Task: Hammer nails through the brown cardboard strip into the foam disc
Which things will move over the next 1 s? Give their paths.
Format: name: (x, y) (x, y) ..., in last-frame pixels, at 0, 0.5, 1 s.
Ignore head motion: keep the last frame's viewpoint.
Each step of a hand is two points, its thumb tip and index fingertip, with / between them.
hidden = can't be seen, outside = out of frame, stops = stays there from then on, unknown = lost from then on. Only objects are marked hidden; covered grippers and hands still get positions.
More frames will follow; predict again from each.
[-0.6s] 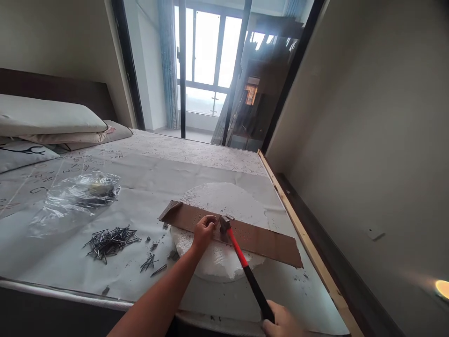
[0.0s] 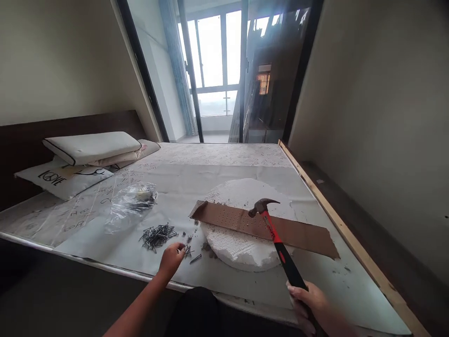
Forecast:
red and black claw hammer: (279, 248) (282, 249) (292, 250)
steel nail: hidden (186, 251) (226, 225)
left hand: (186, 247)/(187, 247) (184, 252)/(184, 255) (229, 227)/(227, 227)
right hand: (285, 283)/(291, 296) (286, 282)/(294, 293) (292, 278)/(298, 285)

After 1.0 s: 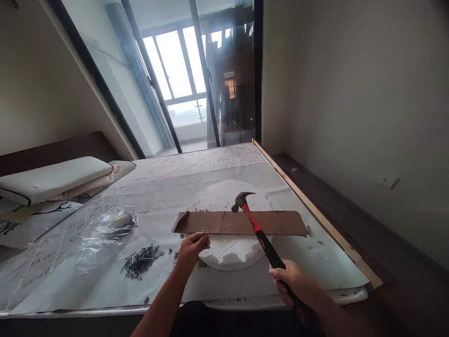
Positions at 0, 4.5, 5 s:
steel nail: (206, 235) (234, 226) (231, 229)
left hand: (208, 236)/(208, 237) (233, 228)/(236, 231) (221, 225)/(224, 219)

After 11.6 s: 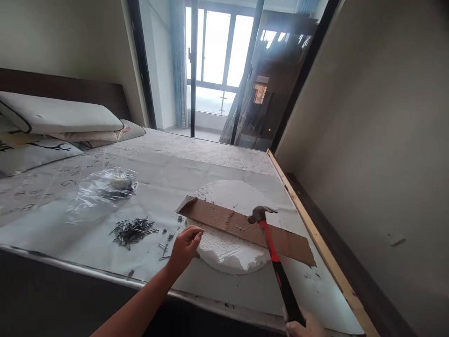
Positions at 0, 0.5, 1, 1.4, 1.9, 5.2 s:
red and black claw hammer: hidden (279, 270) (282, 268) (296, 265) (297, 258) hidden
steel nail: hidden hidden hidden (220, 218) (244, 219) (237, 227)
left hand: (200, 234)/(203, 234) (159, 250)/(158, 253) unknown

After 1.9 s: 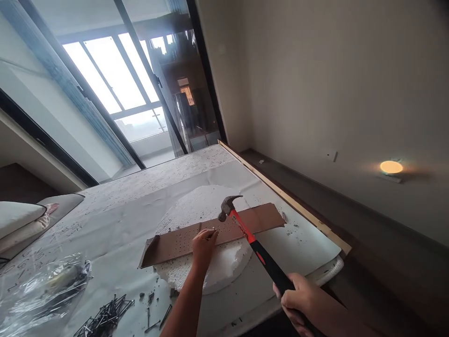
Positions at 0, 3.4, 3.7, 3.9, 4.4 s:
red and black claw hammer: (257, 249) hidden (257, 276) (261, 275) (257, 266)
steel nail: (211, 234) (209, 247) stops
steel nail: hidden outside outside (149, 335) (176, 275)
left hand: (217, 231)/(219, 235) outside outside outside (174, 274)/(183, 271)

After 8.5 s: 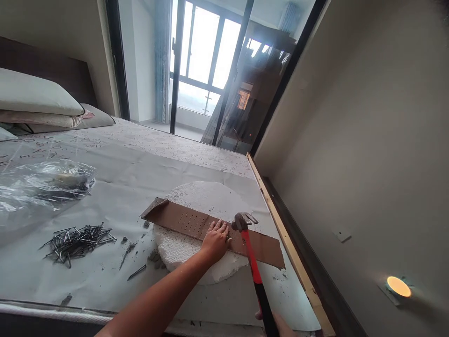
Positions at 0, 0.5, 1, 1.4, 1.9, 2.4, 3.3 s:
red and black claw hammer: hidden hidden hidden (260, 289) (262, 289) (269, 288) (271, 285)
steel nail: hidden hidden hidden hidden hidden (126, 243) (152, 252)
left hand: (230, 240)/(231, 227) (199, 222)/(203, 204) (112, 280)/(120, 270) (112, 270)/(121, 252) (119, 263)/(125, 244) (117, 254)/(124, 241) (150, 260)/(154, 250)

